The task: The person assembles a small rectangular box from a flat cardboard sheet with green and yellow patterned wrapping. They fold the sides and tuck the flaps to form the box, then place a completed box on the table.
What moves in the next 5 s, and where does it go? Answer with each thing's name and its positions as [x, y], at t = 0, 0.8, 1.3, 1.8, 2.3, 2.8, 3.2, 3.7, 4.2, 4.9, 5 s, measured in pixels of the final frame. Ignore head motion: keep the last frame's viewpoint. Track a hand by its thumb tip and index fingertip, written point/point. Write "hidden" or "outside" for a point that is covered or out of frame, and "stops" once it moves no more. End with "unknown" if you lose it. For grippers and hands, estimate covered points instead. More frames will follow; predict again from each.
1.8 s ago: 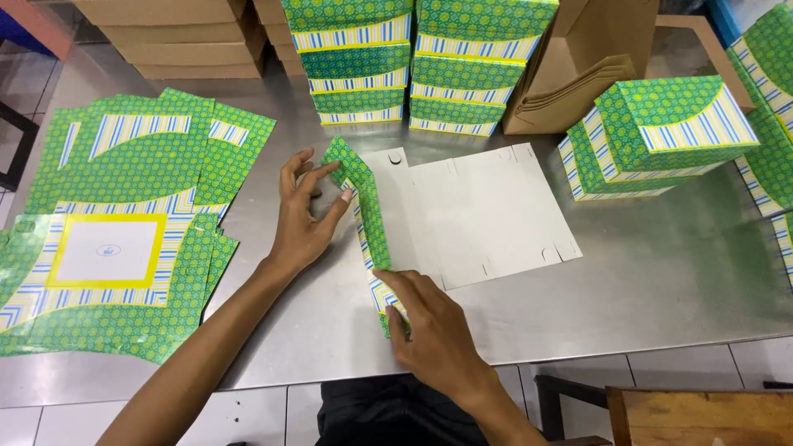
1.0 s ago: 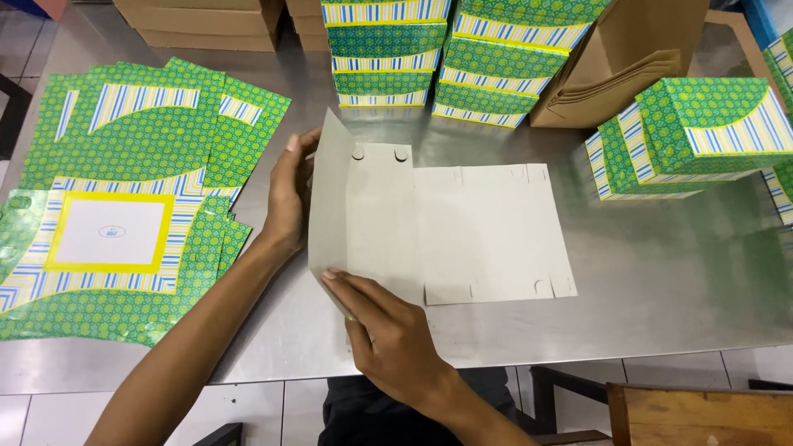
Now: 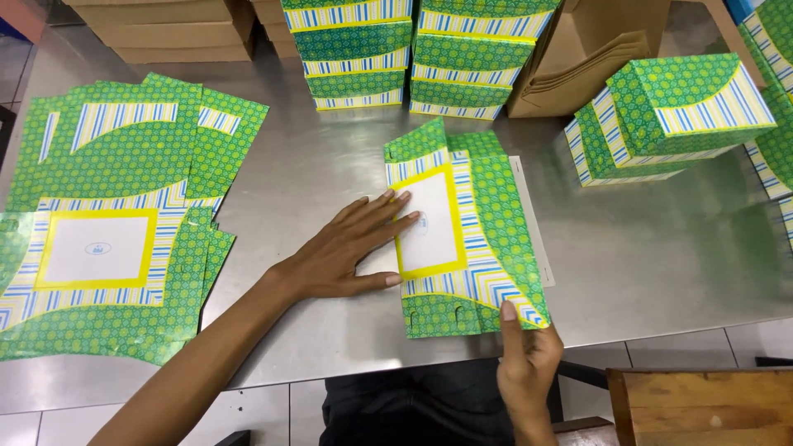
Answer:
green and yellow patterned cardboard box blank: [465, 230] [457, 235] [455, 234] [446, 237] stops
left hand: [399, 280]/[417, 215] [407, 293]/[420, 230] [400, 270]/[405, 212] [402, 265]/[397, 202] [427, 369]/[439, 271] [399, 257]/[387, 190] [401, 253]/[389, 208] [406, 345]/[395, 322] [389, 238]/[389, 220] [402, 290]/[388, 281] [400, 296]/[382, 289]
right hand: [507, 309]/[504, 291] [460, 247]/[472, 206] [405, 195]/[397, 163] [402, 194]/[389, 163] [407, 192]/[390, 158] [406, 190]/[390, 162] stops

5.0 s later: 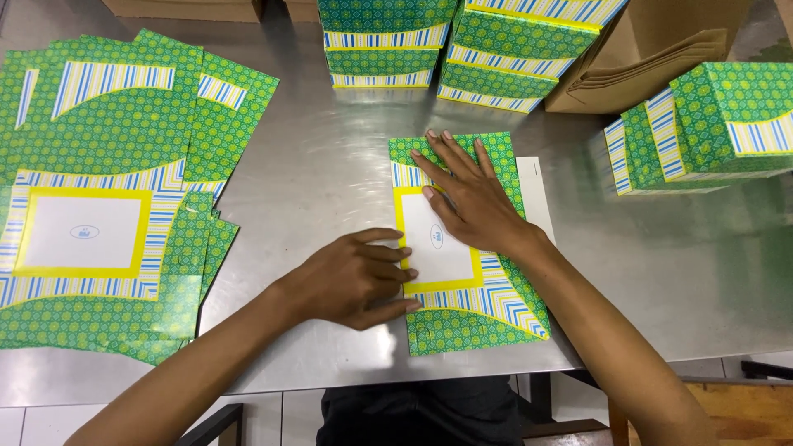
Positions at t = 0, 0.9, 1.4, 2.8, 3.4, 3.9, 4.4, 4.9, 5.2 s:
green and yellow patterned cardboard box blank: [467, 242] [468, 241] [468, 241] [461, 237] [467, 240] [393, 237] stops
left hand: [417, 307]/[397, 296] [410, 246]/[415, 206] [428, 301]/[435, 250] [566, 264]/[531, 252] [504, 223]/[461, 239] [306, 169]/[275, 203] [454, 194]/[452, 164] [435, 173]/[443, 156] [439, 164]/[441, 153]
right hand: [426, 190]/[411, 158] [427, 189]/[410, 158] [429, 189]/[410, 158] [541, 104]/[531, 139] [516, 110]/[508, 148] [509, 118]/[499, 148] [510, 118]/[499, 148] [508, 122]/[499, 148] [506, 138]/[505, 136]

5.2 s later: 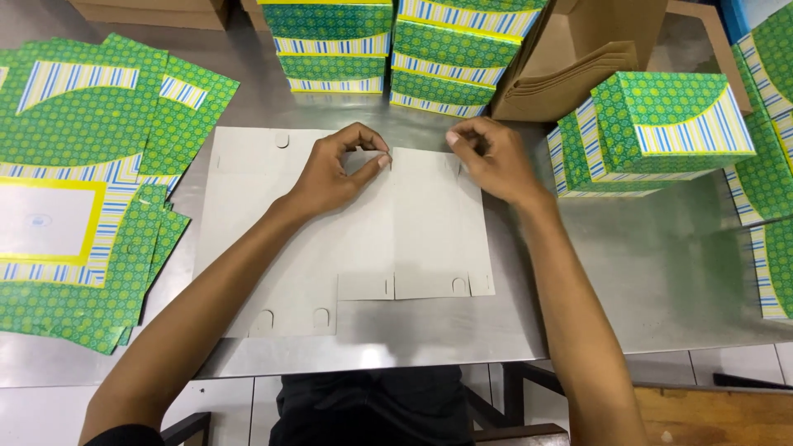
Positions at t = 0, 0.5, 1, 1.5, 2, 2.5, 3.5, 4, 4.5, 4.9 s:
green and yellow patterned cardboard box blank: [343, 228] [349, 234] [376, 223] [333, 228] stops
left hand: [384, 162]/[386, 151] [388, 165]/[387, 151] [372, 223]/[370, 195] [301, 101]/[321, 103] [389, 208]/[380, 182] stops
right hand: [450, 140]/[450, 138] [471, 164]/[472, 157] [489, 130]/[488, 130] [412, 179]/[406, 170] [416, 174]/[429, 146] [413, 232]/[420, 141] [414, 253]/[415, 151] [419, 174]/[424, 143] [414, 233]/[416, 146] [408, 274]/[415, 149]

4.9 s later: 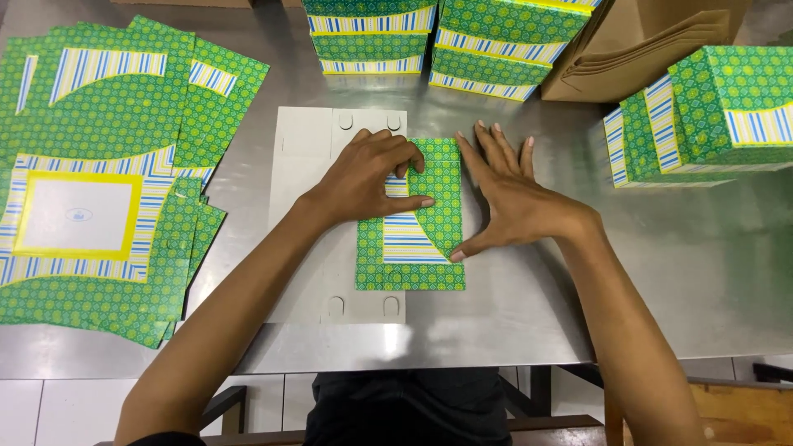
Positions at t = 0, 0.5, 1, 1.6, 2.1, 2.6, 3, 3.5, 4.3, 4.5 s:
left hand: [427, 203]/[419, 172] [427, 203]/[419, 173] [426, 204]/[419, 173] [427, 202]/[419, 173] [427, 202]/[418, 173] [426, 202]/[419, 173] [426, 201]/[419, 172] [416, 178]/[416, 159] [410, 165]/[399, 120] [400, 148]/[406, 137]
right hand: [449, 272]/[456, 136] [454, 180]/[464, 119] [460, 174]/[468, 126] [447, 263]/[456, 129] [449, 206]/[466, 114] [458, 180]/[466, 126] [449, 247]/[462, 134] [458, 229]/[467, 125] [468, 154]/[466, 132] [475, 148]/[464, 136]

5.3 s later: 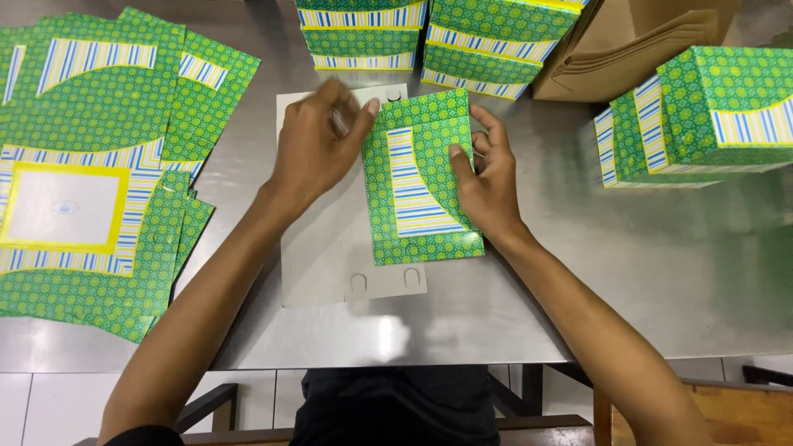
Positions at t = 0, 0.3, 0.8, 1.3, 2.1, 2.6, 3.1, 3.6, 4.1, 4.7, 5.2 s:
green and yellow patterned cardboard box blank: [382, 196] [382, 188] [376, 189] [408, 189] [423, 69] [415, 119] [438, 168] [400, 179] [367, 180] [361, 186] [358, 198]
left hand: [375, 103]/[352, 122] [376, 146]/[360, 137] [399, 119]/[429, 125] [439, 204]/[462, 195] [374, 209]/[399, 140] [392, 212]/[420, 194] [348, 122]/[335, 143] [312, 80]/[291, 40] [401, 154]/[399, 112] [412, 194]/[416, 134] [422, 200]/[426, 141]
right hand: [455, 145]/[467, 107] [467, 147]/[479, 104] [408, 193]/[437, 111] [537, 149]/[520, 118] [611, 124]/[613, 95] [630, 141]/[623, 131] [635, 144]/[612, 143] [546, 171]/[509, 192] [453, 157]/[504, 53] [427, 189]/[426, 131] [452, 161]/[445, 131]

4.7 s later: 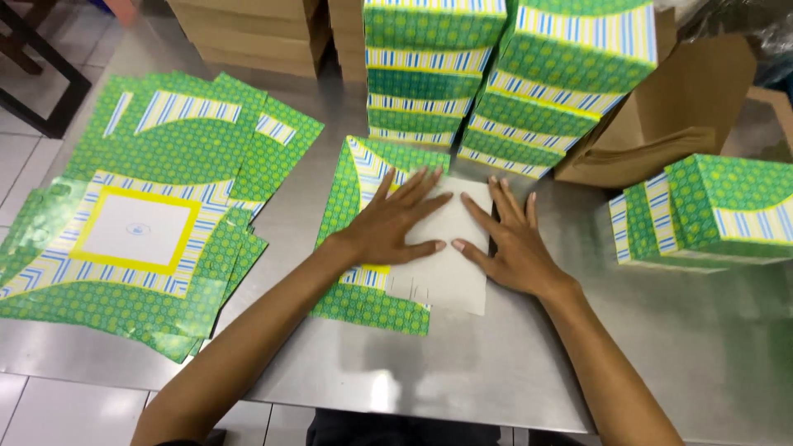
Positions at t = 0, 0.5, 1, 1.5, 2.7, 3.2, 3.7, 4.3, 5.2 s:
right hand: [457, 247]/[461, 197] [480, 224]/[476, 198] [475, 238]/[485, 193] [468, 294]/[481, 193] [472, 276]/[489, 188] [471, 271]/[493, 184] [480, 212]/[498, 187] [476, 257]/[493, 191] [482, 223]/[493, 194]

